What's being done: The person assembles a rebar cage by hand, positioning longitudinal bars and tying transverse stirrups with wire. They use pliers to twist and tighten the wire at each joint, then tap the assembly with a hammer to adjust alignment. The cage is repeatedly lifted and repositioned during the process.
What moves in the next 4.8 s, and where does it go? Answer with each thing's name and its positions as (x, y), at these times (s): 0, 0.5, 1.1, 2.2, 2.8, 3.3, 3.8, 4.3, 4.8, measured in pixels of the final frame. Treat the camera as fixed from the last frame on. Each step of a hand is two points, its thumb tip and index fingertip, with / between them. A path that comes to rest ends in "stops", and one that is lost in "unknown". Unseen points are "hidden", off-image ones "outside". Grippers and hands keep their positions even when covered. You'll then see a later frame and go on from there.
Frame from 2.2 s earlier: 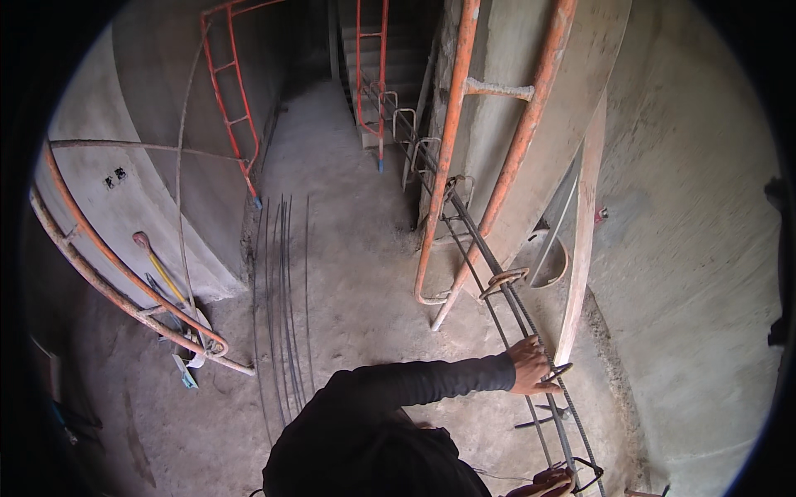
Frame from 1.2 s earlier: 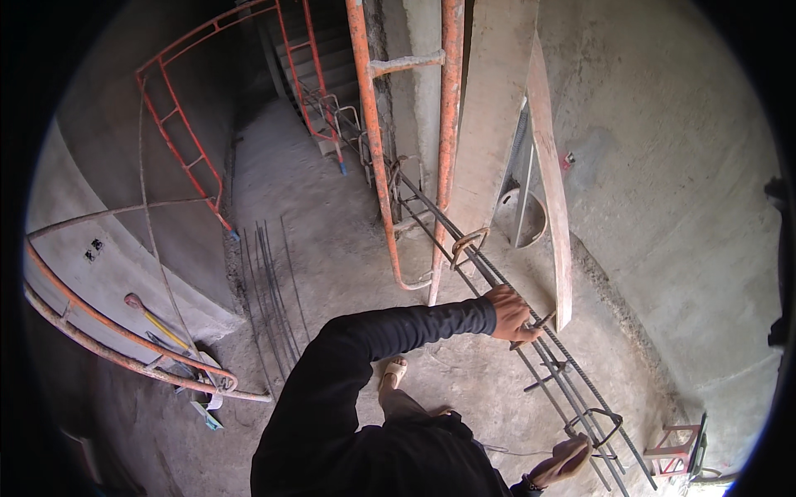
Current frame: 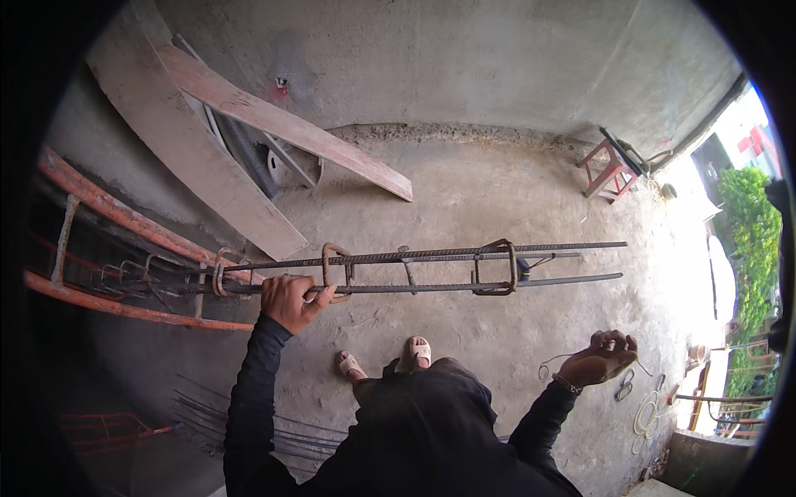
long rebar cage: (267, 277) (239, 278) (248, 265) (268, 274) (267, 270) (229, 264) (234, 276) (233, 275) (227, 277)
thin tie wire: (595, 352) (573, 350) hidden hidden hidden hidden (369, 360) (338, 359) (328, 359)
left hand: (334, 291)/(305, 301) (336, 294)/(309, 302) (329, 306)/(312, 311) (312, 282)/(296, 306) (319, 285)/(307, 300) (256, 301)/(239, 279) (234, 302)/(221, 300) (223, 285)/(225, 301) (220, 284)/(216, 301)
right hand: (634, 357)/(627, 338) (615, 338)/(617, 332) (532, 386)/(526, 388) (497, 407)/(488, 408) (489, 384)/(488, 379) (419, 366)/(420, 365) (356, 369)/(357, 366) (329, 369)/(329, 364) (325, 364)/(326, 360)

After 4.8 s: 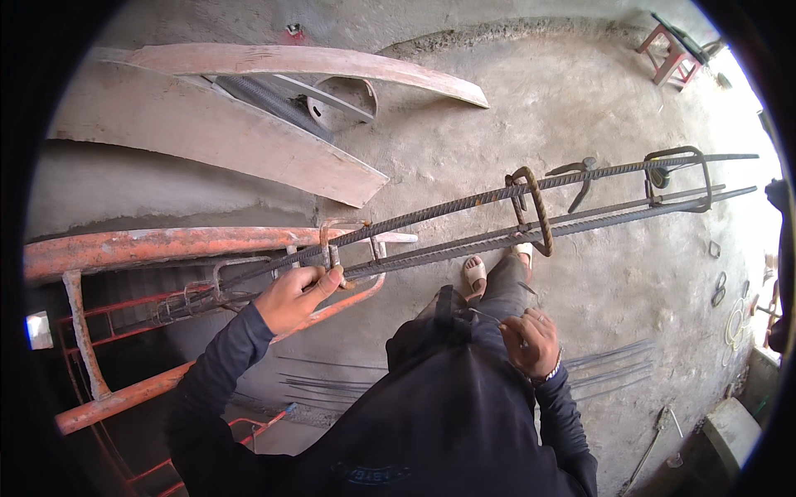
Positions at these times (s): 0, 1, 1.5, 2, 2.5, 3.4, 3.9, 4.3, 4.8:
long rebar cage: (342, 257) (358, 251) (357, 252) (361, 250) (349, 257) (362, 252) (350, 257) stops
rusty rebar stirrup: (530, 211) (530, 211) (531, 207) (532, 207) (532, 207) (534, 206) (527, 206) (520, 207) (517, 201)
thin tie wire: (507, 321) (602, 263) (594, 240) (626, 256) (549, 310) (600, 310) (599, 297) (558, 315) (512, 285)
left hand: (338, 273)/(332, 292) (343, 270)/(339, 289) (350, 279)/(334, 294) (350, 275)/(336, 292) (501, 348)/(505, 293) (572, 255)/(522, 246) (560, 252)/(508, 251) (540, 245)/(502, 254) (539, 232)/(493, 253)
right hand: (504, 327)/(507, 323) (578, 260)/(594, 264) (568, 235)/(593, 241) (613, 247)/(614, 263) (531, 331)/(525, 315) (599, 324)/(587, 316) (598, 310)/(586, 307) (555, 325)/(554, 317) (514, 297)/(516, 284)

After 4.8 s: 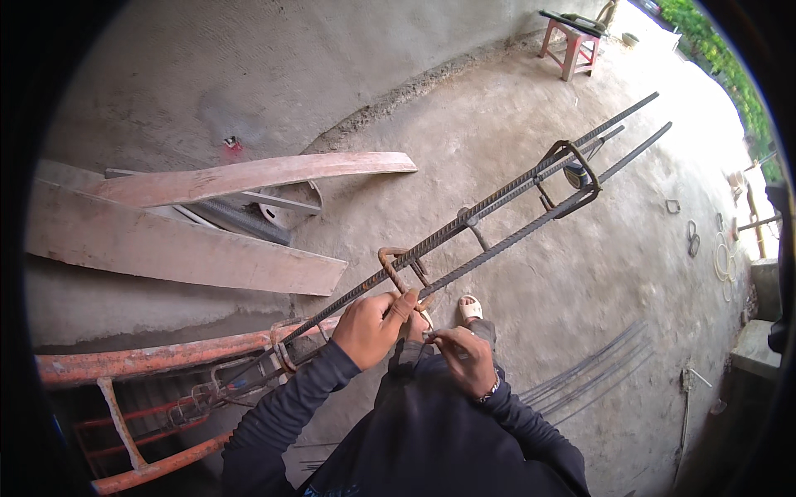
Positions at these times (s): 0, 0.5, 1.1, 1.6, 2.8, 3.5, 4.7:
thin tie wire: (433, 335) (438, 316) (448, 307) (423, 294) (424, 298) (424, 304) (324, 282)
left hand: (417, 294)/(400, 318) (432, 318)/(410, 298) (443, 313)/(417, 301) (441, 308)/(422, 294) (442, 303)/(412, 300) (443, 309)/(414, 295) (334, 276)/(338, 282)
right hand: (438, 345)/(435, 334) (438, 332)/(434, 322) (454, 311)/(455, 302) (430, 293)/(419, 283) (438, 303)/(435, 295) (428, 323)/(424, 302) (487, 267)/(503, 248)

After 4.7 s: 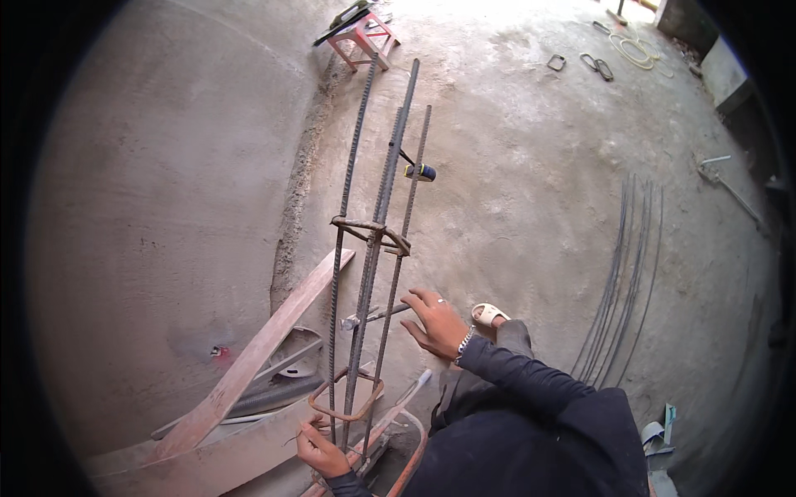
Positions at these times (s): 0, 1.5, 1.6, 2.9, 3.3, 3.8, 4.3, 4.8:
thin tie wire: (305, 430) (316, 433) (312, 434) outside hidden hidden hidden outside
left hand: (304, 424)/(317, 421) (308, 432)/(323, 432) (305, 433)/(321, 434) outside outside outside outside outside
right hand: (406, 323)/(407, 297) (423, 315)/(411, 300) (425, 315)/(414, 300) (431, 392)/(423, 386) (468, 314)/(465, 304) (561, 335)/(565, 326) (548, 350)/(552, 343) outside

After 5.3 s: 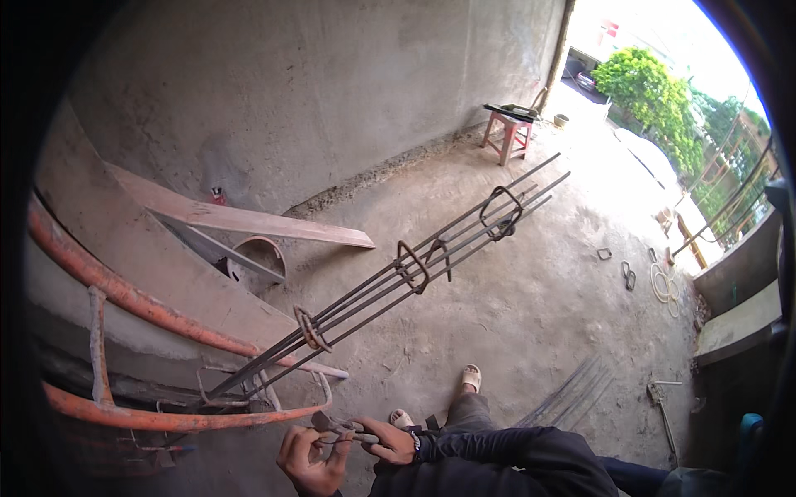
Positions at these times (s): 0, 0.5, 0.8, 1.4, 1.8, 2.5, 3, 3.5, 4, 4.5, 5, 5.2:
long rebar cage: (317, 329) (317, 329) (317, 329) (326, 330) (332, 326) (337, 325) (349, 325) (333, 327) (333, 332) (342, 320) (357, 306) (352, 307)
thin tie wire: (378, 421) (483, 308) (481, 275) (472, 273) (477, 267) (472, 262) (462, 259) (451, 256) (441, 253) (430, 249) (439, 243) (438, 247)
dark steel pliers: (338, 432) (575, 308) (570, 264) (560, 212) (529, 229) (553, 206) (561, 182) (502, 141) (465, 155) (465, 164) stops
left hand: (340, 428)/(322, 443) (443, 280)/(450, 285) (442, 260)/(443, 261) (435, 257)/(425, 266) (437, 257)/(433, 270) (445, 257)/(445, 263) (440, 252)/(430, 256) (454, 257)/(450, 265) (450, 267)/(441, 260) (444, 246)/(444, 235) (453, 223)/(451, 229) (447, 223)/(451, 232)
right hand: (369, 446)/(352, 418) (557, 328)/(554, 318) (567, 286)/(571, 271) (566, 231)/(561, 230) (551, 242)/(547, 241) (566, 228)/(560, 226) (570, 188)/(563, 182) (520, 138)/(503, 133) (461, 133)/(450, 145) (455, 148)/(451, 165) (455, 146)/(455, 169) (448, 151)/(448, 167)

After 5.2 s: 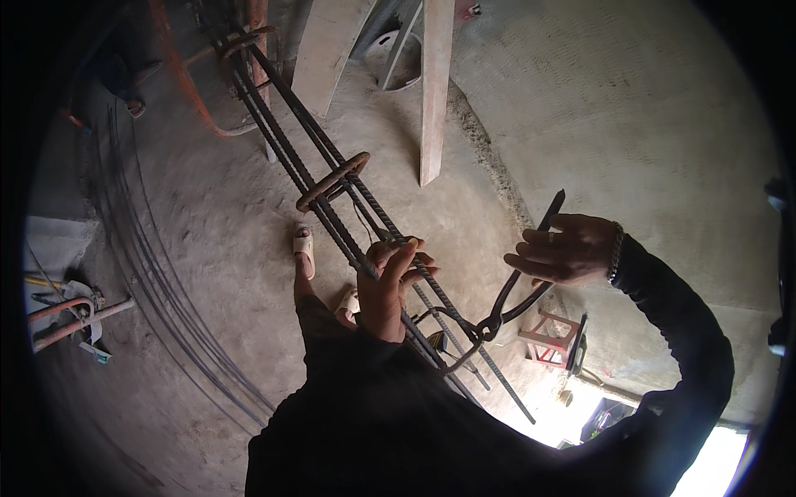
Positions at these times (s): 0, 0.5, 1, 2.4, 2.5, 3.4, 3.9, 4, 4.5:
long rebar cage: (284, 112) (289, 118) (305, 112) (293, 107) (273, 77) (317, 115) (324, 114) (329, 118) (282, 86)
thin tie wire: (369, 231) (367, 231) hidden hidden hidden (361, 232) (356, 228) (355, 228) (351, 224)
dark steel pliers: (522, 280) (532, 314) (485, 340) (488, 392) (482, 386) (471, 410) (541, 333) (513, 311) (505, 296)
left hand: (411, 245)/(399, 254) (411, 236)/(394, 243) (402, 235)/(394, 242) (384, 227)/(378, 233) (387, 226)/(379, 236) (395, 228)/(384, 236) (379, 222)/(378, 228) (380, 223)/(377, 226) (392, 228)/(381, 245)
right hand: (541, 253)/(515, 252) (556, 301)/(560, 297) (492, 340)/(493, 328) (509, 411)/(512, 405) (502, 414)/(503, 396) (484, 447)/(480, 436) (517, 382)/(531, 361) (496, 356)/(508, 333) (488, 343)/(506, 325)

